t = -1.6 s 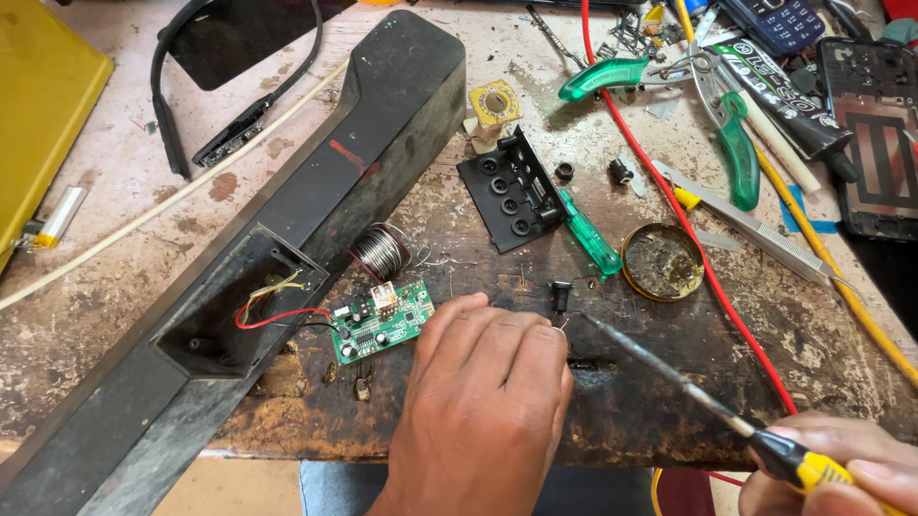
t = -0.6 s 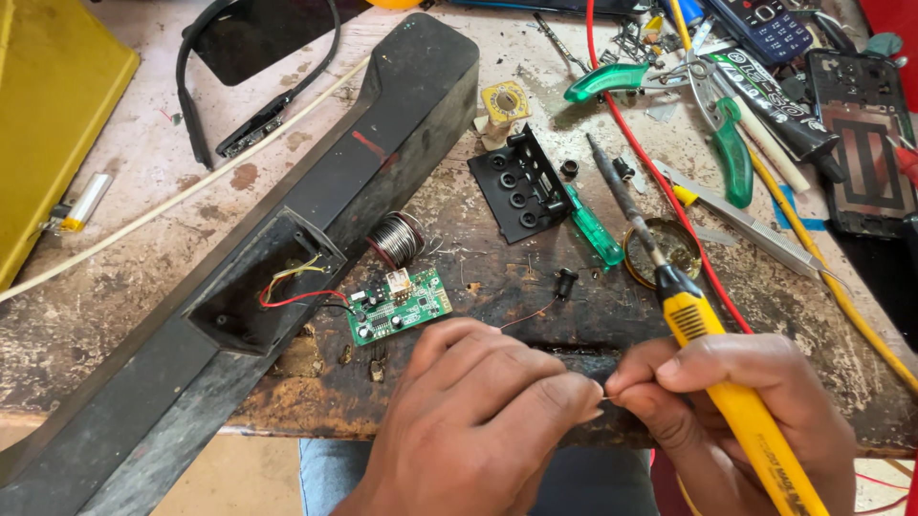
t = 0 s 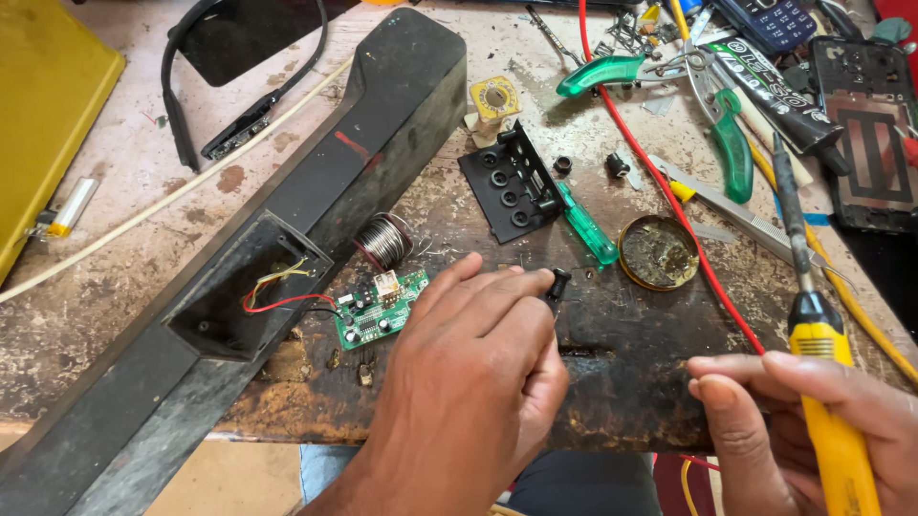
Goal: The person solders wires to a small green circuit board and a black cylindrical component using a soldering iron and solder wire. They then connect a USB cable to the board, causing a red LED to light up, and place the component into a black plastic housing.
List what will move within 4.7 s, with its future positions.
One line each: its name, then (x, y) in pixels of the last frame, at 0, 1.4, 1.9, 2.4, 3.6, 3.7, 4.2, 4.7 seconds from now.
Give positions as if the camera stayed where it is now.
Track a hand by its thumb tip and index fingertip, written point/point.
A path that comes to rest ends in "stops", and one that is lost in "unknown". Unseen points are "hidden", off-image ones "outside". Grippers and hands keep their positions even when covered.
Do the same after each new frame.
yellow soldering iron: (816, 333) (691, 311) (876, 394) (798, 462) (772, 447) (772, 447) (768, 442) (780, 441)
left hand: (548, 348)/(538, 329) (595, 434)/(591, 409) (551, 349)/(540, 336) (549, 349)/(540, 333) stops
right hand: (733, 388)/(794, 365) (645, 393)/(686, 354) (845, 453)/(862, 392) (825, 469)/(811, 435) (794, 452)/(838, 426) (794, 454)/(836, 428) (793, 452)/(831, 424) (805, 449)/(831, 424)

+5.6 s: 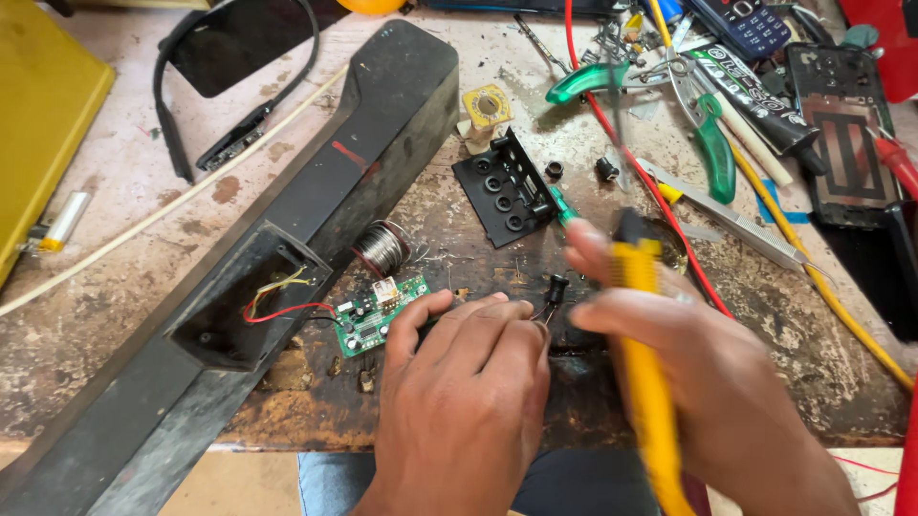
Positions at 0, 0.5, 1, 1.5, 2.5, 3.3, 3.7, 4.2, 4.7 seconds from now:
yellow soldering iron: (634, 272) (776, 266) (821, 278) (840, 272) (796, 268) (738, 254) (662, 298) (680, 285) (717, 263)
black cylindrical jack with wire leads: (555, 290) (636, 311) (642, 327) (651, 317) (617, 345) (592, 329) (569, 346) (537, 369) (591, 343)
short thin wire piece: (548, 315) (602, 338) hidden hidden hidden hidden hidden hidden hidden
left hand: (538, 350)/(534, 332) (573, 343)/(515, 261) (613, 309)/(616, 313) (643, 330)/(601, 271) (587, 317)/(560, 262) (377, 314)/(407, 309) (504, 377)/(502, 366) (487, 352)/(486, 340) (386, 387)/(335, 338)
right hand: (622, 373)/(616, 325) (657, 331)/(718, 297) (659, 355)/(788, 301) (659, 347)/(814, 286) (630, 358)/(768, 290) (610, 360)/(706, 290) (608, 378)/(619, 313) (575, 403)/(650, 325) (609, 359)/(689, 287)

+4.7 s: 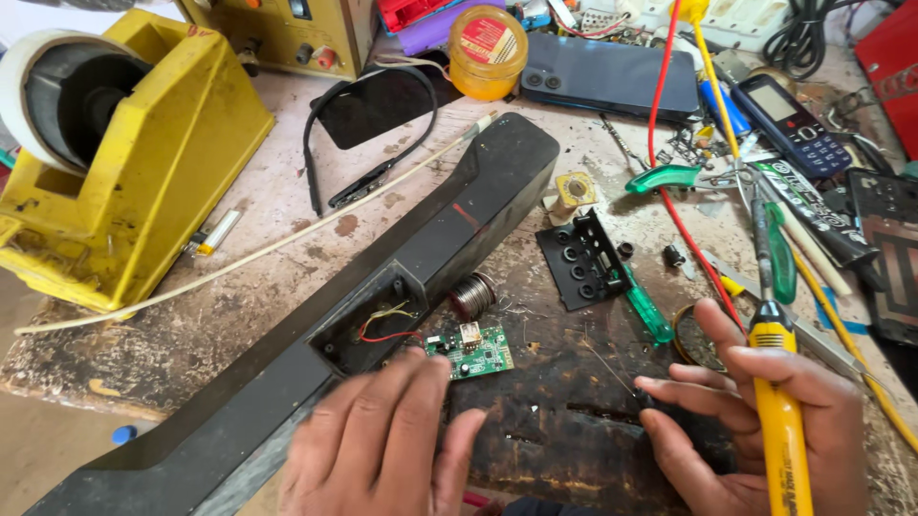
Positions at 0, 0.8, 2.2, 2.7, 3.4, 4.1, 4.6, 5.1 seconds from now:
yellow soldering iron: (772, 341) (758, 340) (687, 425) (706, 375) (673, 361) (651, 344) (587, 328) (590, 328)
small green circuit board: (470, 353) (496, 387) (471, 381) stops
black cylindrical jack with wire leads: (644, 398) (640, 407) hidden hidden (474, 503) hidden hidden hidden
left hand: (476, 405)/(442, 357) (491, 424)/(460, 352) (539, 481)/(536, 455) (533, 479)/(532, 459) (542, 483)/(529, 466) (500, 462)/(490, 448) (481, 414)/(473, 406) (482, 407)/(474, 403)
right hand: (662, 416)/(745, 358) (662, 413)/(732, 349) (675, 452)/(595, 402) (715, 417)/(627, 365) (593, 466)/(677, 398) (567, 445)/(638, 370) (507, 427)/(558, 348) (510, 427)/(563, 349)

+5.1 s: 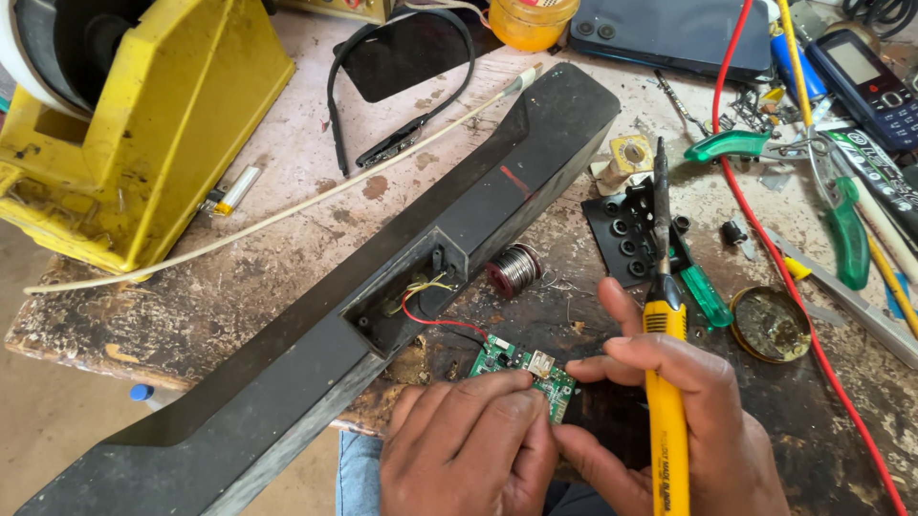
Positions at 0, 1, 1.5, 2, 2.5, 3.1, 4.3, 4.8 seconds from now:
yellow soldering iron: (664, 322) (835, 492) (765, 476) (656, 363) (675, 342) (680, 340) (685, 370) (855, 378)
left hand: (535, 403)/(528, 400) (532, 410)/(528, 404) (532, 408)/(528, 399) (535, 408)/(521, 399) (534, 414)/(523, 403) (534, 429)/(517, 421) (516, 448)/(509, 444) (518, 451)/(512, 434)
right hand: (564, 425)/(631, 346) outside/(819, 474) outside/(775, 471) (587, 421)/(620, 404) (589, 403)/(639, 373) (582, 409)/(645, 372) (599, 415)/(649, 385) (735, 465)/(731, 431)

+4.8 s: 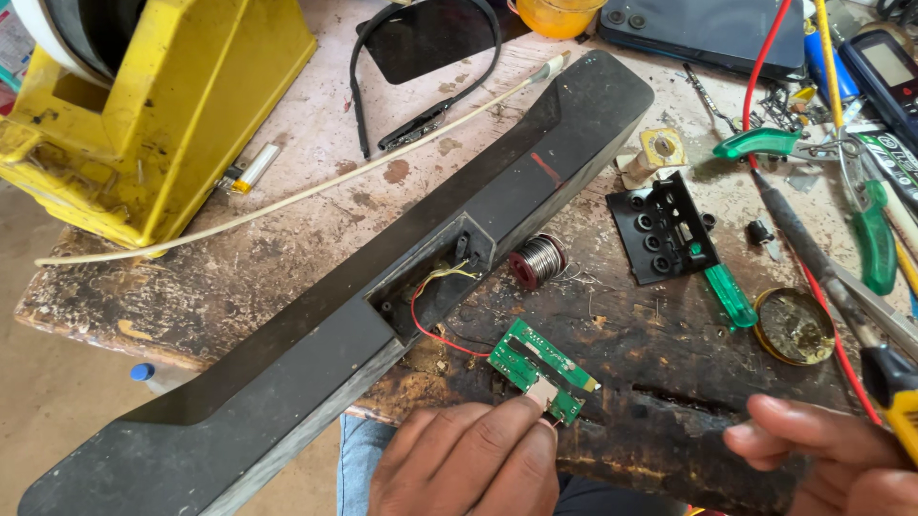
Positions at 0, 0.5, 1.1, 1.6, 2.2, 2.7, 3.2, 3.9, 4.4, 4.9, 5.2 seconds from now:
yellow soldering iron: (892, 384) (878, 474) (790, 507) (783, 509) (780, 510) (781, 511) (781, 511) (889, 420) (655, 382) (643, 373) (676, 370)
left hand: (545, 444)/(540, 427) (546, 442)/(539, 430) (550, 443)/(542, 436) (548, 445)/(541, 439) (552, 448)/(542, 441) (551, 447)/(543, 440) (549, 447)/(541, 440) (548, 445)/(540, 438) (547, 440)/(540, 431) (559, 451)/(536, 438) (570, 441)/(550, 423)
right hand: (760, 468)/(759, 433) (849, 487)/(813, 482) (870, 485)/(820, 502) (845, 481)/(805, 497) (828, 509)/(804, 495) outside/(808, 502) (833, 511)/(804, 496) (768, 500)/(765, 475) (589, 443)/(611, 399) (574, 448)/(604, 387) (595, 428)/(639, 385)

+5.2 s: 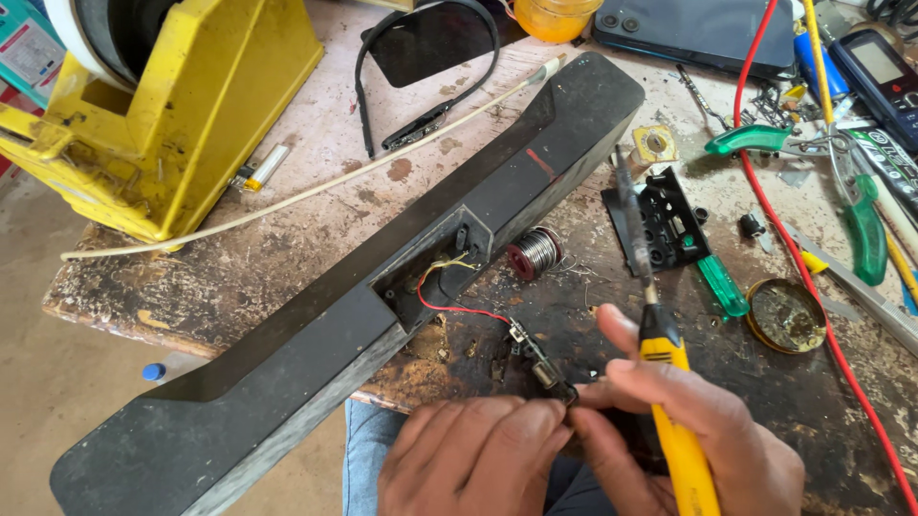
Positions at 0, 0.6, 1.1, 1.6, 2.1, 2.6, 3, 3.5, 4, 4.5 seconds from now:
yellow soldering iron: (663, 351) (706, 323) (687, 321) (700, 315) (704, 321) (712, 292) (670, 303) (665, 312) (758, 312) (825, 353)
small green circuit board: (542, 363) (532, 348) (529, 344) (533, 346) (533, 346) (533, 346) (523, 347) stops
left hand: (562, 421)/(542, 403) (565, 399)/(553, 330) (570, 400)/(557, 358) (584, 415)/(566, 392) (582, 411)/(562, 392) (574, 400)/(558, 389) (559, 388)/(544, 366) (546, 392)/(535, 378) (546, 398)/(539, 385) (546, 399)/(540, 388)
right hand: (587, 409)/(627, 365) (630, 387)/(682, 333) (604, 393)/(659, 340) (626, 399)/(685, 329) (629, 408)/(694, 334) (638, 372)/(692, 304) (609, 374)/(639, 313) (601, 385)/(642, 323) (708, 360)/(776, 303) (858, 404)/(869, 365)

